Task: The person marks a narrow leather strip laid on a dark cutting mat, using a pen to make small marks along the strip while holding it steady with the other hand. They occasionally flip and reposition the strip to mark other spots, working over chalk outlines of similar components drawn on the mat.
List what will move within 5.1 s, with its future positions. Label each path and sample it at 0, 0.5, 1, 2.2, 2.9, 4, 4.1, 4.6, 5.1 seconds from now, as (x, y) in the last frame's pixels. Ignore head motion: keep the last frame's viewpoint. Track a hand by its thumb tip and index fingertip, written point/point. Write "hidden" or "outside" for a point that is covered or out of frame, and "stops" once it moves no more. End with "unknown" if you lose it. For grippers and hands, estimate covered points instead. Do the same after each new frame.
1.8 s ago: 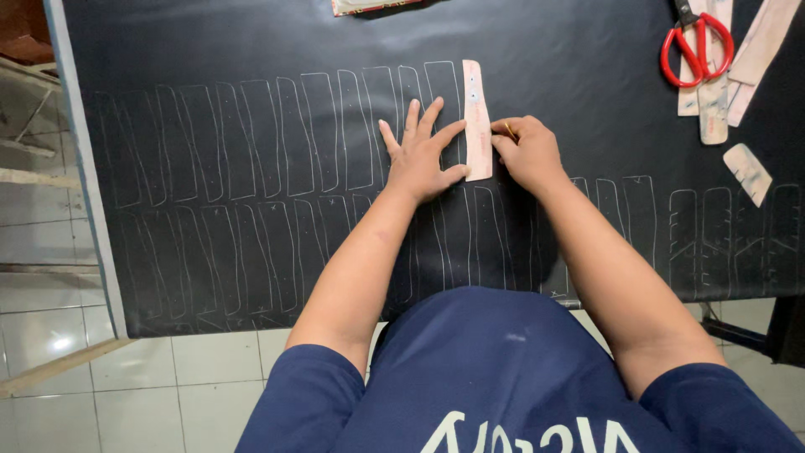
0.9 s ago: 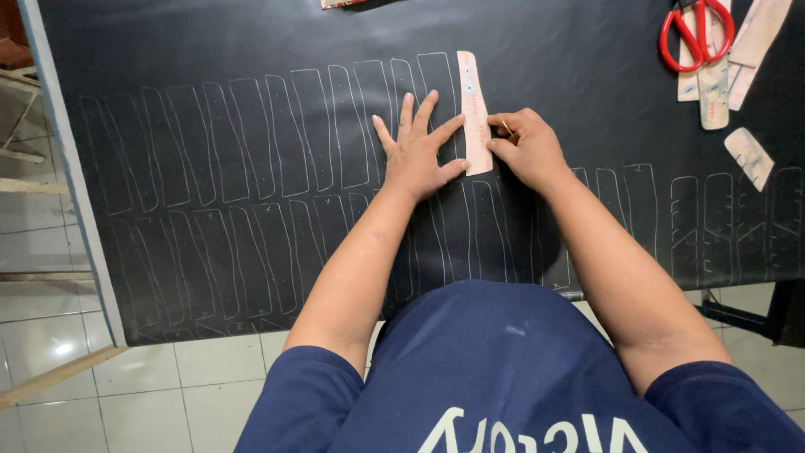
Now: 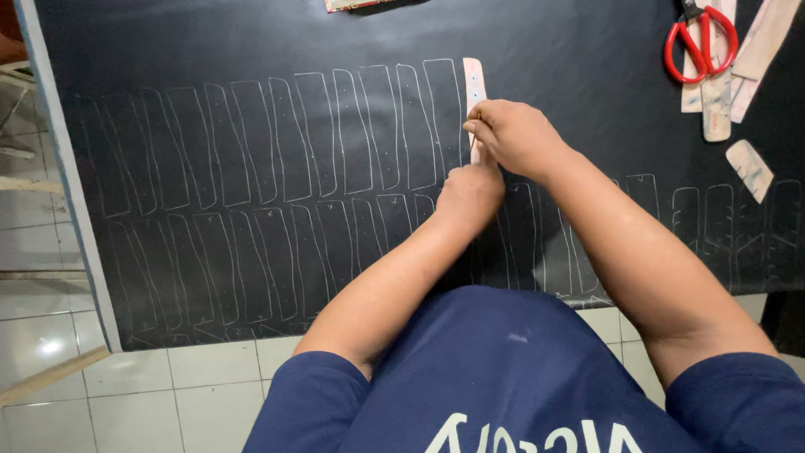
pale pink tapered template strip: (478, 116) (479, 119) (479, 119) (479, 123) (478, 121) (477, 120) (477, 120) (479, 121) (505, 90)
thin gold marking pen: (474, 127) (468, 107) (468, 49) (485, 186) (491, 135) (485, 91) (480, 91) (509, 99) (549, 84)
left hand: (489, 172)/(479, 145) (490, 170)/(480, 149) (489, 172)/(485, 155) (470, 167)/(474, 136) (471, 158)/(469, 139) (475, 161)/(471, 134) (474, 161)/(469, 134) (476, 161)/(470, 118) (481, 160)/(463, 108)
right hand: (468, 126)/(473, 125) (463, 104)/(471, 103) (471, 42)/(474, 41) (489, 190)/(490, 183) (487, 137)/(492, 138) (487, 82)/(486, 84) (480, 89)/(481, 85) (503, 120)/(498, 113) (530, 93)/(520, 98)

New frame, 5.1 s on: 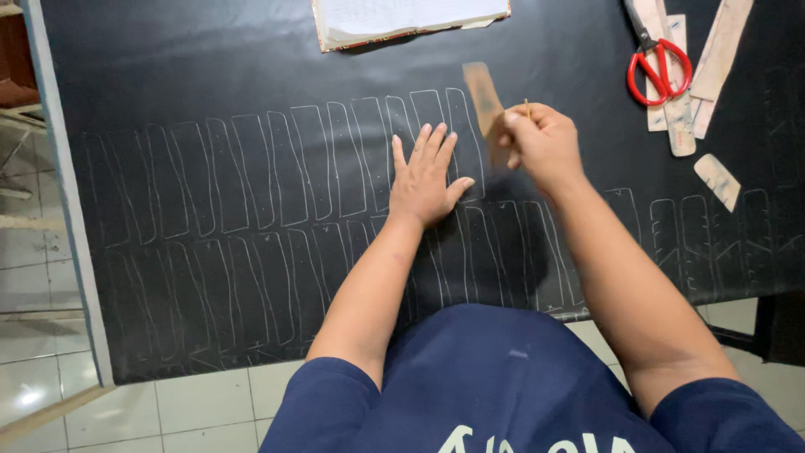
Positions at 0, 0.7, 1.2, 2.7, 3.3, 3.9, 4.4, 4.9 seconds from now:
pale pink tapered template strip: (488, 116) (499, 140) (494, 140) stops
thin gold marking pen: (527, 109) (521, 154) (516, 156) (515, 159) (514, 158) (487, 140) (472, 85) (486, 76)
left hand: (470, 181)/(451, 134) (484, 187)/(479, 147) (491, 188)/(483, 146) (490, 187)/(482, 147) (491, 188)/(491, 154) (503, 189)/(484, 158) (504, 183)/(496, 166) (501, 180)/(495, 168)
right hand: (511, 118)/(502, 123) (510, 182)/(514, 148) (508, 183)/(508, 146) (506, 183)/(506, 147) (507, 183)/(507, 147) (482, 137)/(487, 141) (472, 84)/(473, 81) (486, 74)/(487, 72)

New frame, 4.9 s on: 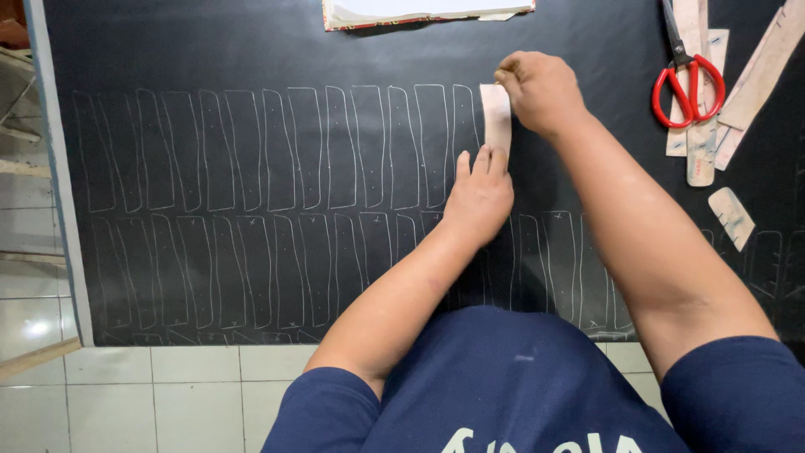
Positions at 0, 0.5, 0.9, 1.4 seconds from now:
thin gold marking pen: (499, 76) (518, 129) (513, 200) (501, 213)
left hand: (501, 188)/(497, 175) (495, 186)/(497, 167) (492, 194)/(492, 164) (492, 190)/(498, 147)
right hand: (499, 73)/(501, 70) (519, 129)/(523, 126) (515, 205)/(517, 199) (502, 217)/(502, 212)

